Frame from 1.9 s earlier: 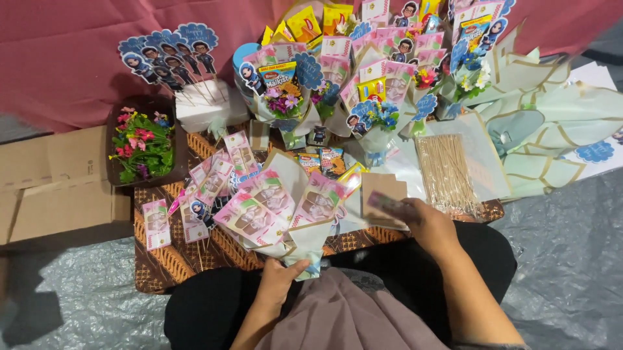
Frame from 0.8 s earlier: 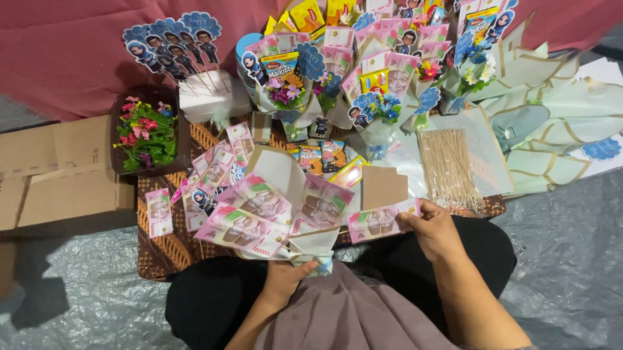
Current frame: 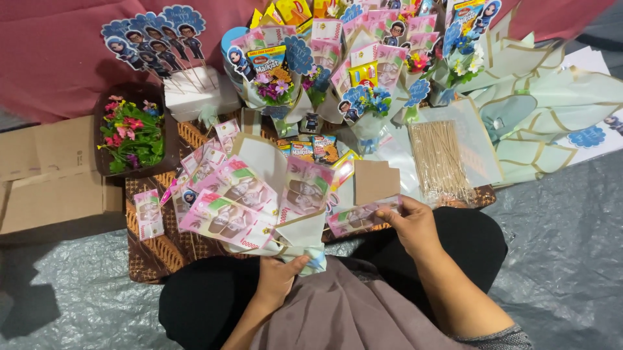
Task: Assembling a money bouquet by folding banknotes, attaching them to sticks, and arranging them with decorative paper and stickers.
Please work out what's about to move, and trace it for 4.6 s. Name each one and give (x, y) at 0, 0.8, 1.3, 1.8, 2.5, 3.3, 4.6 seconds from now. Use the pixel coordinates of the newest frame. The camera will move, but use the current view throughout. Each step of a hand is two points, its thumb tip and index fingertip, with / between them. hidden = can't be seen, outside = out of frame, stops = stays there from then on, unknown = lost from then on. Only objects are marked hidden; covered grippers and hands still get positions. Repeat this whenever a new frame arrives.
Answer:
money bouquet in pale paper wrap: (275, 206) (260, 284) (283, 197) (275, 183) stops
pink banknote on a skewer: (363, 217) (359, 214) (385, 185) (348, 210) (299, 211) (297, 215) (300, 221)
left hand: (306, 260)/(298, 238) (305, 316)/(289, 288) (297, 242)/(291, 234) (292, 224)/(249, 207) (282, 211)/(289, 217) (279, 218)/(284, 216) (290, 219)/(288, 213)
right hand: (380, 213)/(381, 205) (396, 241)/(373, 185) (389, 198)/(384, 192) (353, 214)/(351, 210) (342, 253)/(336, 259) (342, 253)/(335, 262) (335, 252)/(329, 262)

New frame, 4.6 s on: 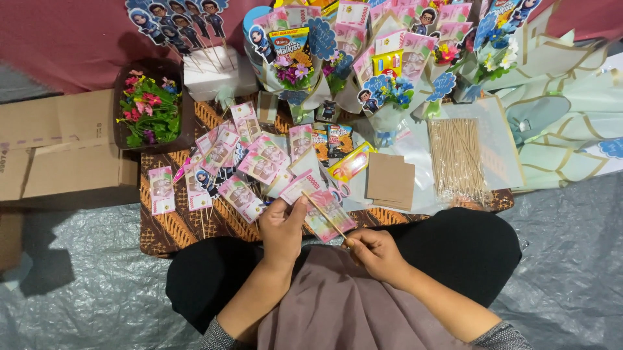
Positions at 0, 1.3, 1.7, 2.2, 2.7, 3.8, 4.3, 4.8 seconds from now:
pink banknote on a skewer: (317, 205) (270, 195) (202, 220) (235, 209) (273, 206) (271, 208) (269, 210) (274, 208)
small blue tape dispenser: (287, 212) (287, 212) (287, 212) (253, 203) hidden (278, 201) (287, 212) (292, 212)
left hand: (307, 202)/(305, 196) (257, 187)/(253, 179) (183, 216)/(185, 204) (221, 207)/(220, 199) (262, 195)/(263, 191) stops
right hand: (350, 239)/(344, 249) (337, 219)/(347, 204) (330, 227)/(337, 213) (273, 210)/(275, 192) (298, 222)/(302, 197) (292, 212)/(295, 211) (297, 215)/(297, 218) (305, 220)/(309, 223)

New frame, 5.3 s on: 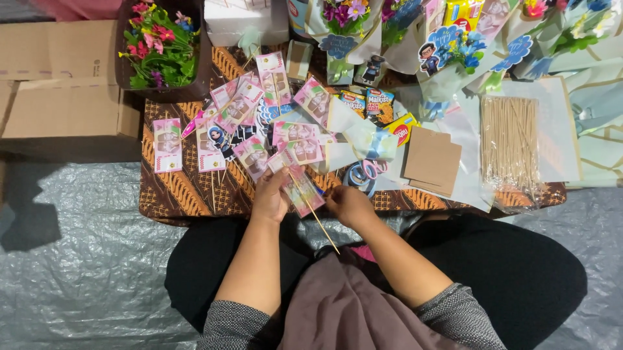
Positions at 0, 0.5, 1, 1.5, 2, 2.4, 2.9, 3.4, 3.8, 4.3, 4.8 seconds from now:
pink banknote on a skewer: (297, 185) (349, 191) (407, 188) (388, 170) (394, 166) (395, 169) (394, 170) (393, 170) (393, 170) (393, 170) (388, 170)
small blue tape dispenser: (321, 192) (313, 182) stops
left hand: (288, 169)/(284, 165) (354, 183)/(345, 183) (394, 198)/(394, 187) (386, 185)/(387, 177) (388, 184)/(392, 170) (392, 188)/(395, 172) (392, 188)/(395, 169) (388, 190)/(391, 175) (393, 188)/(394, 176) (393, 189)/(394, 178) (380, 187)/(383, 169)
right hand: (327, 202)/(331, 205) (381, 187)/(397, 138) (418, 166)/(451, 105) (454, 152)/(470, 123) (412, 171)/(400, 174) (408, 169)/(397, 171) (399, 178)/(397, 172) (401, 178)/(397, 175) (399, 179)/(396, 174) (397, 180)/(396, 172) (392, 180)/(394, 170)

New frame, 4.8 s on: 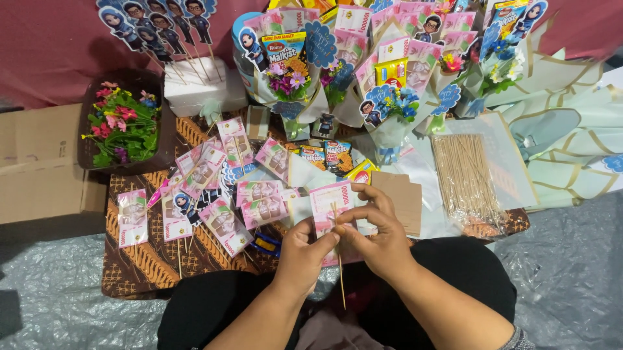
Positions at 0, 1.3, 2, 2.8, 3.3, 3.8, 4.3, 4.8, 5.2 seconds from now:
pink banknote on a skewer: (337, 223) (341, 227) (341, 227) (349, 230) (340, 229) (339, 228) (343, 231) (344, 230) (345, 248)
left hand: (333, 239)/(335, 220) (338, 243)/(340, 225) (338, 243)/(342, 228) (340, 242)/(340, 236) (336, 234)/(333, 232) (336, 237)/(331, 236) (337, 236)/(320, 245) (341, 239)/(339, 233) (337, 247)/(354, 220)
right hand: (339, 232)/(340, 224) (345, 223)/(348, 220) (346, 224)/(349, 221) (348, 226)/(361, 198) (346, 227)/(360, 186) (342, 230)/(359, 193) (339, 231)/(351, 184) (359, 209)/(360, 177) (360, 230)/(356, 223)

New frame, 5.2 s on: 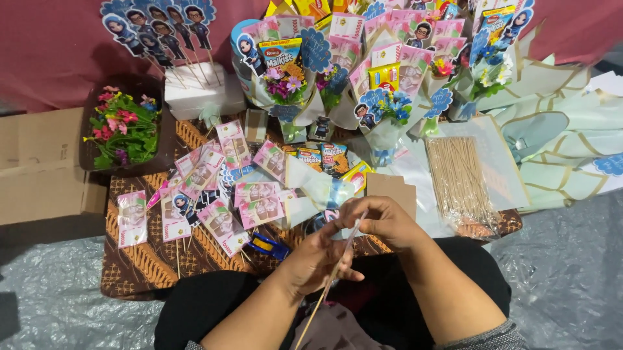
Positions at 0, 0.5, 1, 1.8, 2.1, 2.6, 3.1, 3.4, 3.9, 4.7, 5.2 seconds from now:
money bouquet in pale paper wrap: (290, 188) (290, 188) (285, 191) (279, 189) (297, 175) (322, 237) (330, 272) (325, 266) (336, 277) (332, 277) (333, 264)
pink banknote on a skewer: (346, 248) (419, 166) (332, 188) (325, 205) (412, 180) (545, 314) (465, 341) (457, 344) (461, 348) (430, 341) (429, 316)
left hand: (338, 247)/(355, 221) (263, 228)/(260, 227) (325, 223)/(323, 214) (319, 221)/(312, 215) (331, 227)/(321, 213) (329, 226)/(329, 207) (324, 230)/(326, 214) (323, 230)/(327, 211) (330, 236)/(333, 218) (328, 236)/(332, 218) (336, 245)/(337, 219)
right hand: (360, 230)/(356, 223) (442, 166)/(442, 161) (347, 172)/(345, 170) (344, 189)/(337, 184) (447, 178)/(441, 163) outside outside outside outside outside (436, 325)/(447, 330)

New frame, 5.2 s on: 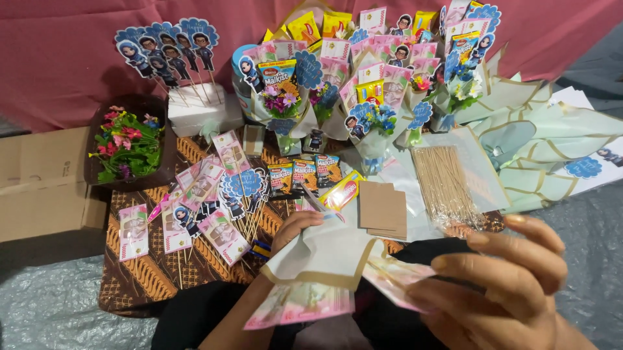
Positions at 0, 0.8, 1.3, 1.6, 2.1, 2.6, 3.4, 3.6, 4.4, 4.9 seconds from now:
money bouquet in pale paper wrap: (321, 262) (342, 251) (341, 247) (342, 243) (347, 206) (351, 203) (352, 203) (349, 203) (343, 194) (346, 196)
pink banknote on a skewer: (401, 282) (425, 240) (406, 239) (398, 238) (397, 160) (393, 167) (384, 172) (384, 173) (377, 177) (381, 183)
left hand: (323, 249)/(323, 224) (323, 251)/(325, 230) (324, 254)/(325, 230) (324, 255)/(324, 228) (327, 265)/(329, 240) (333, 266)/(331, 247) (332, 267)/(330, 244) (332, 268)/(331, 242) (329, 258)/(326, 237) (329, 258)/(323, 241)
right hand: (408, 289)/(416, 290) (446, 244)/(459, 234) (434, 237)/(446, 231) (425, 235)/(434, 229) (415, 152)/(415, 148) (403, 161)/(403, 156) (397, 164)/(397, 162) (399, 169)/(397, 165) (393, 167)/(392, 166) (390, 177)/(387, 169)

